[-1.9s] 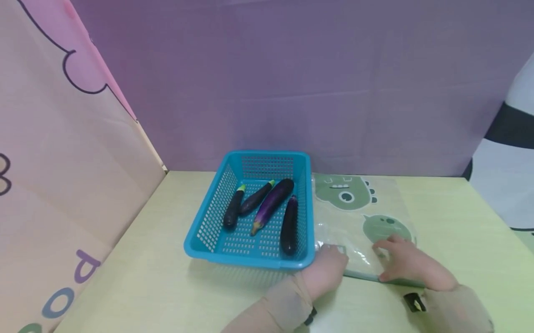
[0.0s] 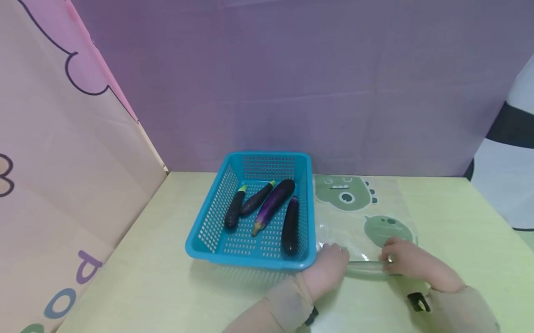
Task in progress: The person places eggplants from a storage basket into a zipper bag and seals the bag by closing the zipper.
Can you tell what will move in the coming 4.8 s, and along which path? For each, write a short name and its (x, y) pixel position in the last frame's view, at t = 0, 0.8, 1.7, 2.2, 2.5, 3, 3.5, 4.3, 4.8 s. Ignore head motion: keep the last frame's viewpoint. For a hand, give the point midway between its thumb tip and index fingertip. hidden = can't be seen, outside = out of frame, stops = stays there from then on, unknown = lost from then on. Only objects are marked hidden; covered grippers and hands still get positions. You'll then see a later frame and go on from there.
left hand: (342, 262) (341, 248) (344, 243) (344, 245) (343, 246) (345, 246) (357, 245) (352, 236) (339, 224)
right hand: (384, 267) (394, 253) (397, 252) (403, 246) (405, 239) (403, 233) (404, 233) (403, 235) (405, 238)

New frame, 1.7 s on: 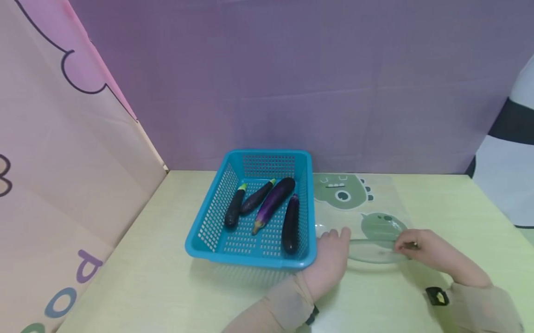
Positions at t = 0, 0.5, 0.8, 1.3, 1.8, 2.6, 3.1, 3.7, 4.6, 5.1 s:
left hand: (345, 242) (344, 244) (344, 245) (346, 244) (357, 244) (353, 235) (340, 223) (332, 219) (309, 203) (304, 194)
right hand: (398, 251) (404, 244) (406, 237) (404, 231) (404, 231) (404, 234) (406, 237) (401, 238) stops

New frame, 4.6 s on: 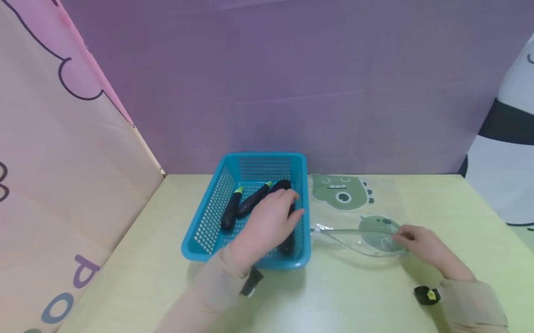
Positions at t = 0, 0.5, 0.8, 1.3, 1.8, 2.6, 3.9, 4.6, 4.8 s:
left hand: (303, 204) (298, 195) (296, 197) (294, 203) (293, 209) (293, 218) stops

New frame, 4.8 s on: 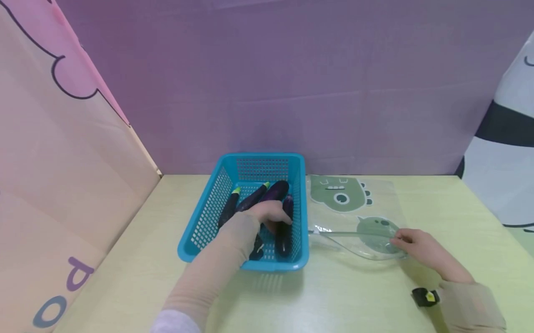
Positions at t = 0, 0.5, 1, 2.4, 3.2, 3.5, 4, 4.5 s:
dark eggplant with purple stem: (285, 227) (285, 224) (285, 223) (289, 214) (291, 197) (290, 193) (292, 192) (292, 188)
left hand: (291, 220) (291, 215) (292, 217) (293, 209) (296, 194) (296, 190) (296, 187) (295, 184)

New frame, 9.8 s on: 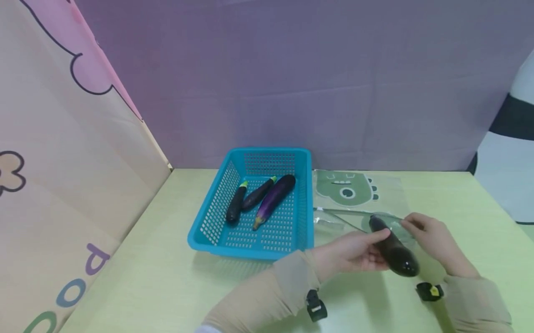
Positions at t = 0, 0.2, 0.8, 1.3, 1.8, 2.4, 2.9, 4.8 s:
dark eggplant with purple stem: (393, 247) (391, 249) (389, 236) (386, 229) (387, 236) (382, 235) (378, 237) hidden
left hand: (392, 238) (390, 240) (389, 230) (385, 225) (385, 227) (378, 224) (373, 226) unknown

